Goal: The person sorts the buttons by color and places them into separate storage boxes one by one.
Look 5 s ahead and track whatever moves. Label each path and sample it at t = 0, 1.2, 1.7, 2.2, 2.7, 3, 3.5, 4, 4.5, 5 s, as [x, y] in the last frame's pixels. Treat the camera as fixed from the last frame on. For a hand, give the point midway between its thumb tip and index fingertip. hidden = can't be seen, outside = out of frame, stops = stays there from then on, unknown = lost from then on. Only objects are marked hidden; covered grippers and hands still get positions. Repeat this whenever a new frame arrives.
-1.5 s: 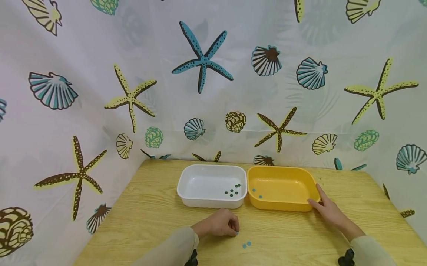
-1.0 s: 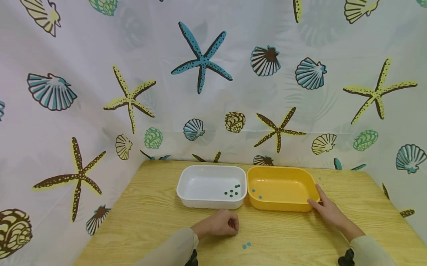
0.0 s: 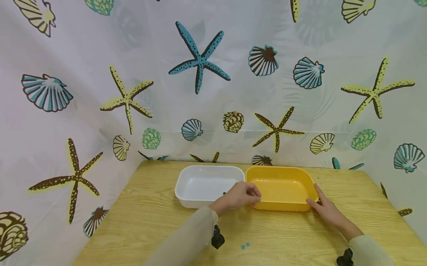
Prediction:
left hand: [245, 192] [247, 176] [246, 173] [241, 182] [234, 206] [232, 220] [229, 234] [230, 233] [226, 233] [224, 228]

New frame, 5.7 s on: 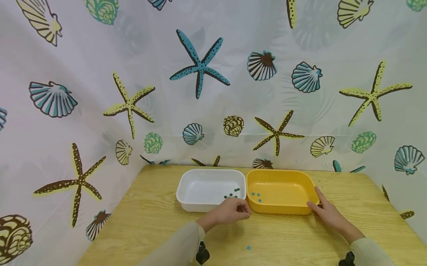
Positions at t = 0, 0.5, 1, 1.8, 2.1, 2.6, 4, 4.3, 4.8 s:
left hand: [235, 207] [246, 190] [249, 185] [254, 183] [253, 182] [251, 182] [236, 236] stops

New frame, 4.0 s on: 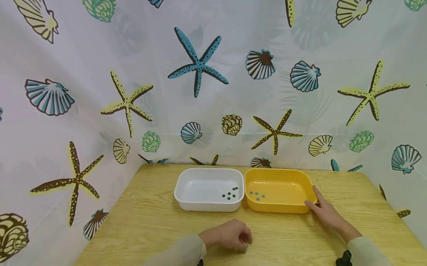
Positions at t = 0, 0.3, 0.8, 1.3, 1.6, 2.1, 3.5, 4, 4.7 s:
small blue button: [247, 246] [247, 246] [247, 247] [246, 247] [247, 247] hidden [262, 183] [263, 181] hidden
left hand: [234, 235] [234, 236] [233, 236] [232, 235] [232, 234] [235, 220] [248, 179] [249, 176] [249, 175]

